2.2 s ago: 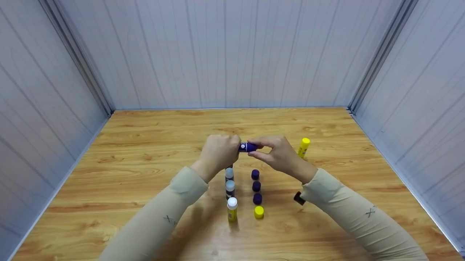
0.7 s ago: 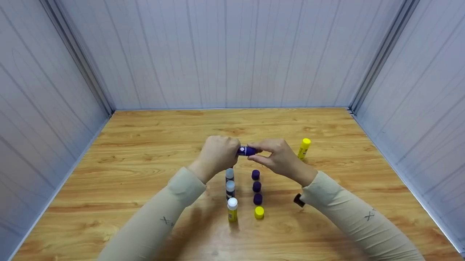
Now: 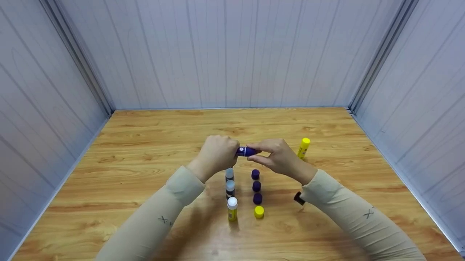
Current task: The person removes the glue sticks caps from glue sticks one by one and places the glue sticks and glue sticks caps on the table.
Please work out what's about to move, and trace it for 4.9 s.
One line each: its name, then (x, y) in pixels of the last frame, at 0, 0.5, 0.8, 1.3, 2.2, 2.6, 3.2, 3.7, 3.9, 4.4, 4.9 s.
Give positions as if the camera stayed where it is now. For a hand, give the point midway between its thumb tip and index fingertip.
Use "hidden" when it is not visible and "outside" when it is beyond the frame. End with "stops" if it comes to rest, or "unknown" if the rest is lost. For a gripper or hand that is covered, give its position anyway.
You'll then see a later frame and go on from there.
purple glue stick: (240, 152) (217, 142) (218, 143) (217, 140) (215, 130) (216, 130) (217, 130) (221, 130) (223, 133) (226, 144) (229, 151)
purple glue stick cap: (250, 152) (269, 144) (268, 144) (265, 144) (256, 152) (255, 159) stops
left hand: (229, 151) (207, 145) (207, 144) (210, 144) (219, 131) (217, 132) (219, 133) (224, 131) (226, 133) (227, 145) (229, 153)
right hand: (245, 152) (263, 144) (262, 144) (259, 144) (252, 152) (251, 160) stops

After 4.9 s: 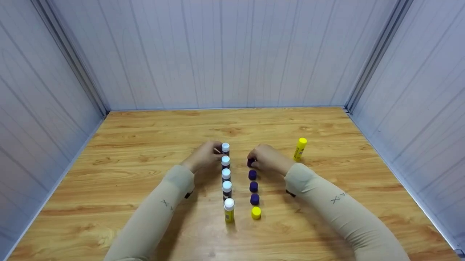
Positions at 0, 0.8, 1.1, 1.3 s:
right hand: (248, 162) (248, 160) (247, 159) (251, 154)

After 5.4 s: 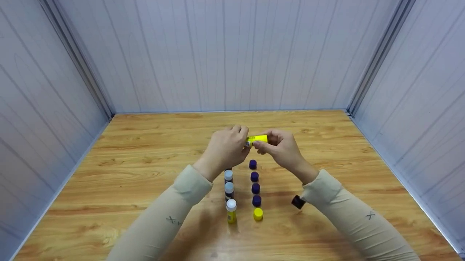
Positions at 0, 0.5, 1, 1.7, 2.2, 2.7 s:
yellow glue stick: (252, 140) (249, 142) (244, 144) (242, 146) (240, 148) (229, 141)
yellow glue stick cap: (263, 138) (259, 141) (253, 142) (251, 146) (251, 147) (262, 143)
left hand: (243, 140) (239, 142) (234, 142) (231, 146) (230, 149) (218, 145)

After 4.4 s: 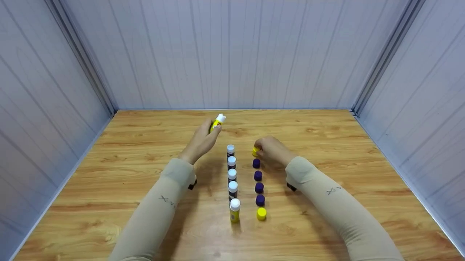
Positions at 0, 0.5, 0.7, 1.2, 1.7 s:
yellow glue stick: (217, 124) (217, 125) (218, 126) (224, 131) (229, 139)
left hand: (217, 127) (217, 127) (219, 127) (225, 129) (229, 138)

